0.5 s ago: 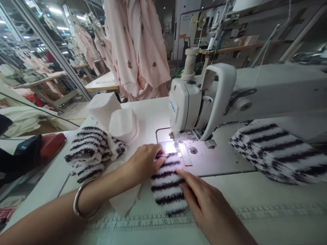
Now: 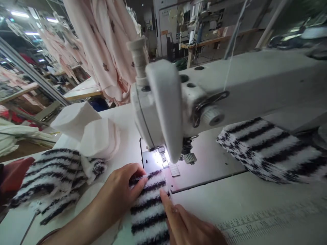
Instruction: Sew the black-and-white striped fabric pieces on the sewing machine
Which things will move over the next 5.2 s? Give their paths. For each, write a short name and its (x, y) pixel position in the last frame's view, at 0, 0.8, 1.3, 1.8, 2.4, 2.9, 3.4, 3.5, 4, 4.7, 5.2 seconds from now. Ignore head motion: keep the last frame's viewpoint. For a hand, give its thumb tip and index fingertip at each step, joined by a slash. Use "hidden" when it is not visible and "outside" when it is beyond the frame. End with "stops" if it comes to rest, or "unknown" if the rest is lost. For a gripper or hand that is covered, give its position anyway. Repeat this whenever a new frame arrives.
black-and-white striped fabric piece: (150, 210) (154, 212) (155, 215) (159, 202) (159, 188) (157, 185) (159, 178) (157, 173) (151, 159) (151, 165) (151, 175)
left hand: (146, 177)/(144, 180) (147, 175)/(147, 177) (147, 179)/(145, 177) (153, 197)/(165, 177) (150, 181)/(163, 166) (149, 204)/(161, 202) (150, 198)/(161, 194) (149, 191)/(159, 187) (149, 171)/(158, 168) (151, 171)/(157, 167) (145, 175)/(158, 170)

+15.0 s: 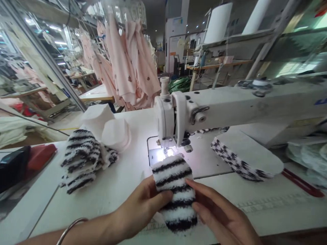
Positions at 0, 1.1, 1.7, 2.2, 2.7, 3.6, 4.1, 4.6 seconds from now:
black-and-white striped fabric piece: (175, 193) (161, 189) (162, 188) (162, 188) (161, 188) (160, 194) (160, 187) (167, 186)
white rounded sheet: (253, 152) (249, 146) hidden outside hidden hidden hidden hidden
left hand: (175, 190)/(178, 185) (157, 174)/(150, 178) unknown
right hand: (191, 198)/(183, 183) (265, 156)/(263, 162) unknown

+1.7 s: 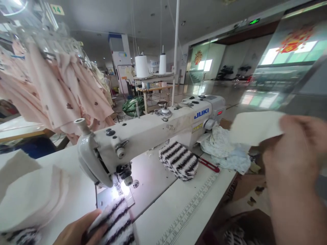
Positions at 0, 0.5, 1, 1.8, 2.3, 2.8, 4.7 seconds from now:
black-and-white striped fabric piece: (112, 244) (113, 244) outside outside outside (114, 240) (110, 216)
white rounded sheet: (255, 128) (216, 145) hidden hidden hidden hidden hidden
right hand: (279, 121)/(275, 107) (221, 143)/(217, 139) (122, 232)/(120, 235) (131, 237)/(118, 222) (132, 231)/(116, 220) unknown

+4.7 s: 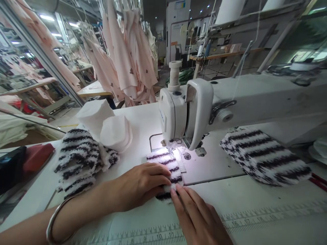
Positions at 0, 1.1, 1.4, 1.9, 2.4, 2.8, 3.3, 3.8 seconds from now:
black-and-white striped fabric piece: (168, 173) (165, 158) (162, 158) (164, 163) (169, 168) (168, 165) (162, 155) (157, 142)
left hand: (167, 190)/(174, 188) (163, 164)/(166, 161) (158, 162)/(163, 165) (160, 167)/(167, 165) (166, 172)/(169, 168) (169, 181)/(173, 178) (170, 176)/(176, 175) (162, 160)/(169, 156)
right hand: (185, 214)/(172, 191) (195, 175)/(173, 162) (187, 188)/(168, 167) (186, 182)/(168, 162) (195, 171)/(173, 161) (214, 201)/(185, 176) (198, 191)/(176, 172) (196, 178)/(175, 163)

